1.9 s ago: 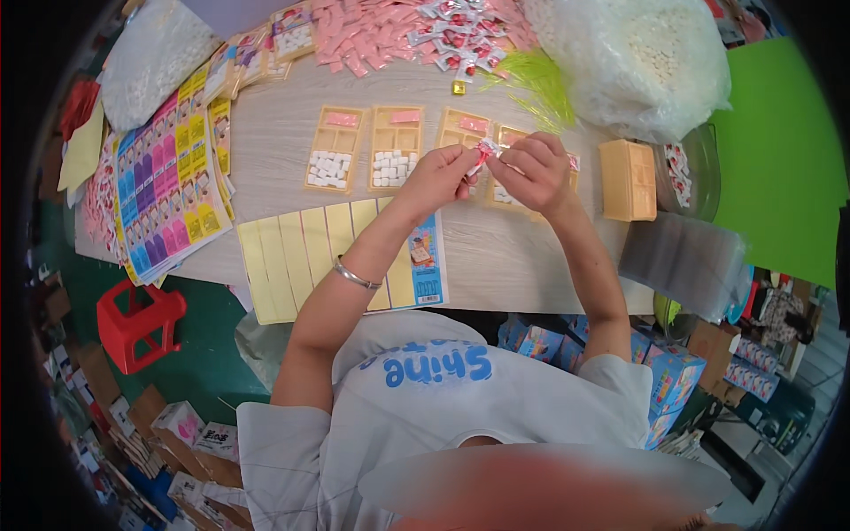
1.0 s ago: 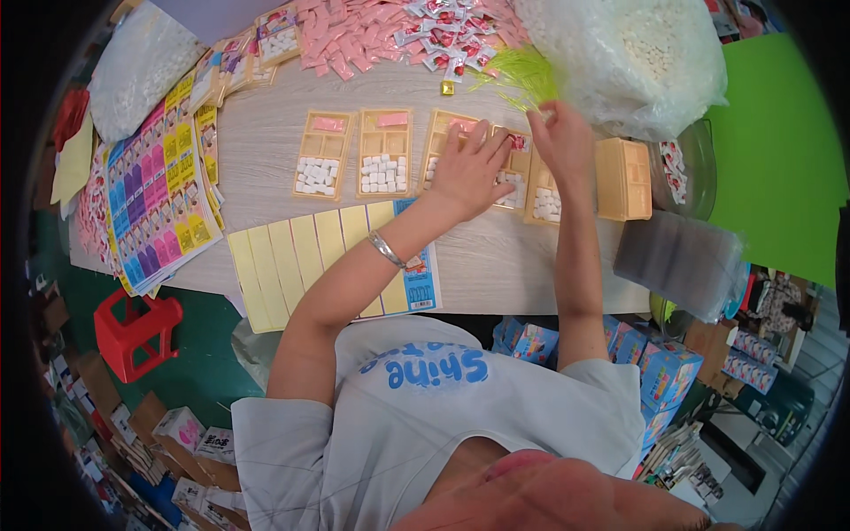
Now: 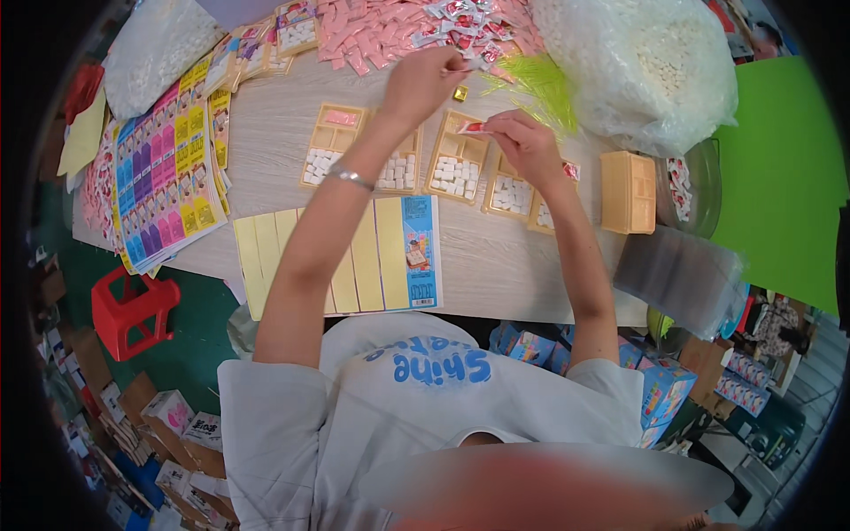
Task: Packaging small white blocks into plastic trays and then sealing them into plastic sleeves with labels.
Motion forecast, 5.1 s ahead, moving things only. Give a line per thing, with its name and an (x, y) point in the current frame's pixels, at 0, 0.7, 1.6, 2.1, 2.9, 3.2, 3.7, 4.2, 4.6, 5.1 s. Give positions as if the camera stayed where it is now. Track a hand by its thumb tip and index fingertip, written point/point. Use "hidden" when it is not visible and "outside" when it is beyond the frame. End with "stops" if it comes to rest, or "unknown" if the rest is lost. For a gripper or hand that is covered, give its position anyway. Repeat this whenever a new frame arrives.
strawberry sachet: (469, 64) hidden hidden hidden (396, 116) stops
strawberry sachet: hidden (516, 56) (415, 114) (347, 125) (336, 116) stops
left hand: (460, 76)/(452, 70) (388, 124)/(397, 116) (389, 128)/(398, 116) (327, 129)/(329, 123) (353, 161)/(339, 112) (423, 272)/(426, 218) (434, 277)/(439, 238) (437, 269)/(444, 234) (433, 269)/(436, 233) (447, 280)/(454, 233)
right hand: (494, 131)/(489, 126) (502, 55)/(513, 50) (422, 116)/(424, 105) (359, 126)/(365, 126) (648, 213)/(658, 205) (667, 225)/(676, 215) outside outside outside (593, 302)/(598, 299)

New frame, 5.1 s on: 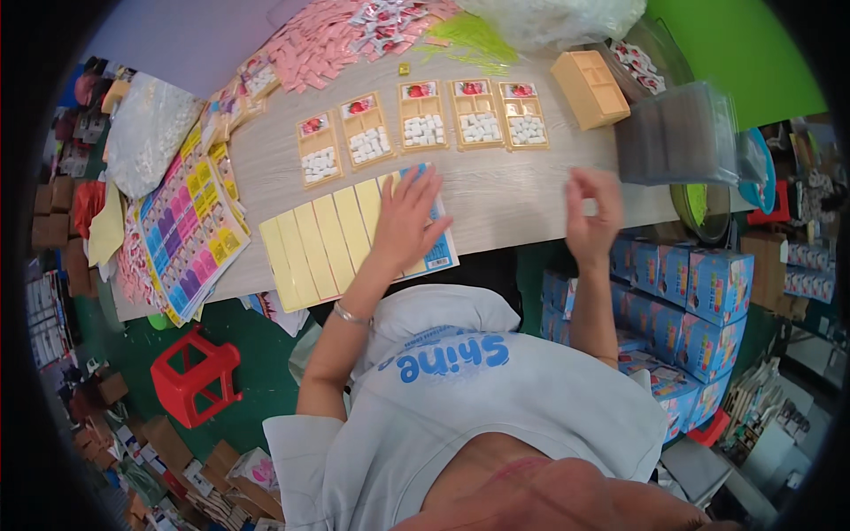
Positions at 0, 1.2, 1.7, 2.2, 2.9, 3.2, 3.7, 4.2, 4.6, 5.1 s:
clear plastic lid: hidden (524, 147) (527, 115) stops
clear plastic lid: hidden hidden hidden hidden (727, 114) (563, 162) (412, 171) (403, 172) stops
left hand: (452, 225)/(441, 180) (528, 158)/(522, 135) (530, 121)/(526, 88) (554, 153)/(545, 107) (529, 185)/(525, 138) (541, 174)/(539, 126) (390, 147)/(396, 143) (378, 149)/(384, 151) (376, 155)/(383, 155) (381, 157)/(387, 155)
right hand: (580, 177)/(581, 169) (554, 151)/(552, 157) (545, 122)/(556, 121) (716, 134)/(717, 142) (733, 125)/(731, 131) (600, 154)/(592, 164) (716, 124)/(711, 127) stops

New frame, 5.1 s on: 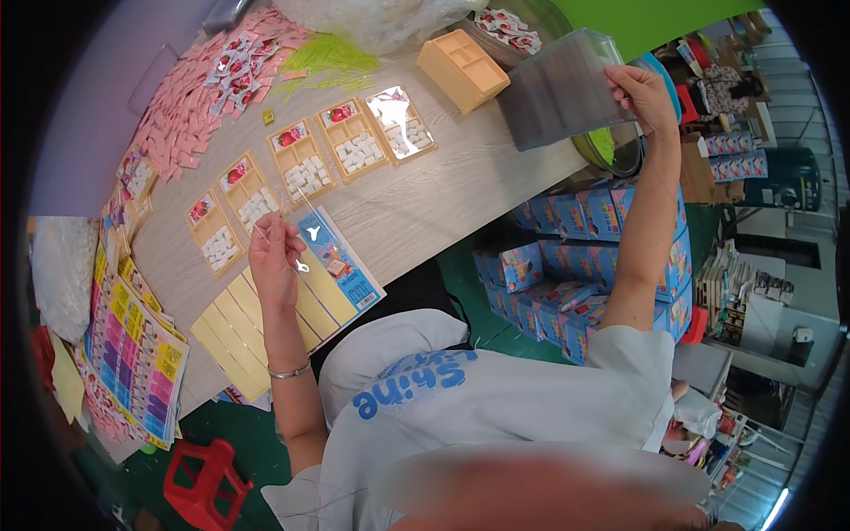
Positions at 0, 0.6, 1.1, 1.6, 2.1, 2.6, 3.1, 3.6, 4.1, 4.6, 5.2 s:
clear plastic lid: (304, 230) (297, 163) (301, 168) (305, 163) (313, 162) (307, 170) (302, 166) stops
clear plastic lid: (594, 62) (402, 121) (351, 140) (350, 138) (354, 137) (345, 141) (343, 135) stops
clear plastic lid: hidden hidden hidden hidden hidden hidden hidden (601, 67) (630, 15) (247, 197) (243, 200)
left hand: (274, 220)/(280, 215) (270, 161)/(249, 151) (296, 161)/(252, 155) (333, 157)/(307, 128) (356, 198)/(303, 131) (344, 211)/(307, 131) (339, 204)/(302, 130) (360, 290)/(338, 236) (325, 270)/(299, 237) (237, 209)/(209, 204) (291, 187)/(249, 164)
right hand: (607, 67)/(601, 70) (417, 104)/(418, 119) (366, 128)/(374, 114) (338, 149)/(340, 108) (339, 144)/(336, 109) (332, 143)/(327, 112) (452, 82)/(469, 47) (604, 73)/(600, 76) (626, 59)/(617, 58) (259, 196)/(268, 184) (612, 63)/(618, 58)

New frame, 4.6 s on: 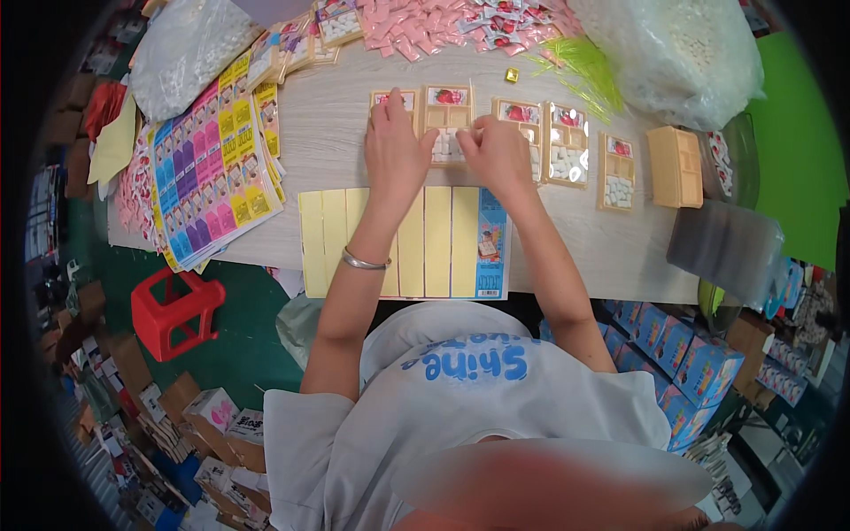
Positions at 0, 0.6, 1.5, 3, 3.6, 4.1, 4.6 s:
clear plastic lid: hidden (764, 247) (762, 247) (393, 136) stops
blue label sticker: (490, 243) (490, 243) (490, 243) (490, 243) (490, 243) (496, 255) (500, 261)
left hand: (430, 129)/(404, 102) (489, 148)/(466, 98) (463, 206)/(470, 171) (474, 213)/(469, 196) (470, 200)/(467, 200) (480, 195)/(472, 195) (497, 250)/(491, 202)
right hand: (459, 134)/(471, 130) (773, 257)/(778, 254) (766, 258)/(767, 256) (494, 212)/(490, 195) (495, 213)/(481, 200) (503, 215)/(499, 206) (543, 233)/(578, 224)

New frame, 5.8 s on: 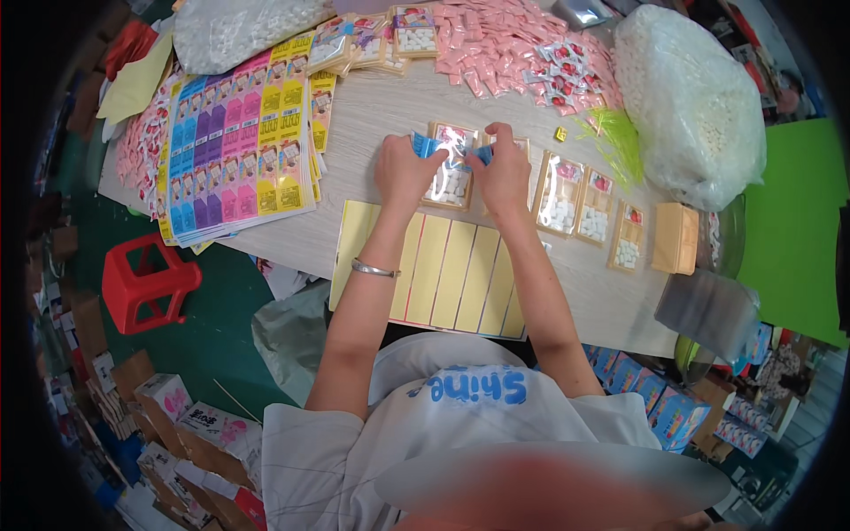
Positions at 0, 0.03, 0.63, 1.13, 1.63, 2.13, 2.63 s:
strawberry sachet: (454, 135) (455, 133) (469, 176) (524, 222) hidden hidden hidden
beige tray of white blocks: (450, 166) (450, 165) (472, 218) (514, 249) (500, 318) (490, 313) (494, 322)
clear plastic lid: (450, 166) (450, 165) (472, 218) (514, 249) hidden hidden hidden
blue label sticker: (452, 153) (451, 151) (464, 208) (506, 243) (497, 313) (486, 309) (490, 322)
left hand: (443, 151)/(418, 156) (445, 151)/(419, 155) (450, 211)/(453, 183) (496, 245)/(476, 204) (483, 318)/(484, 310) (485, 325)/(479, 311) (486, 330)/(483, 332)
right hand: (468, 153)/(490, 129) (467, 153)/(489, 129) (502, 200)/(500, 169) (523, 258)/(523, 232) (513, 318)/(510, 314) (509, 320)/(501, 318) (500, 342)/(498, 333)

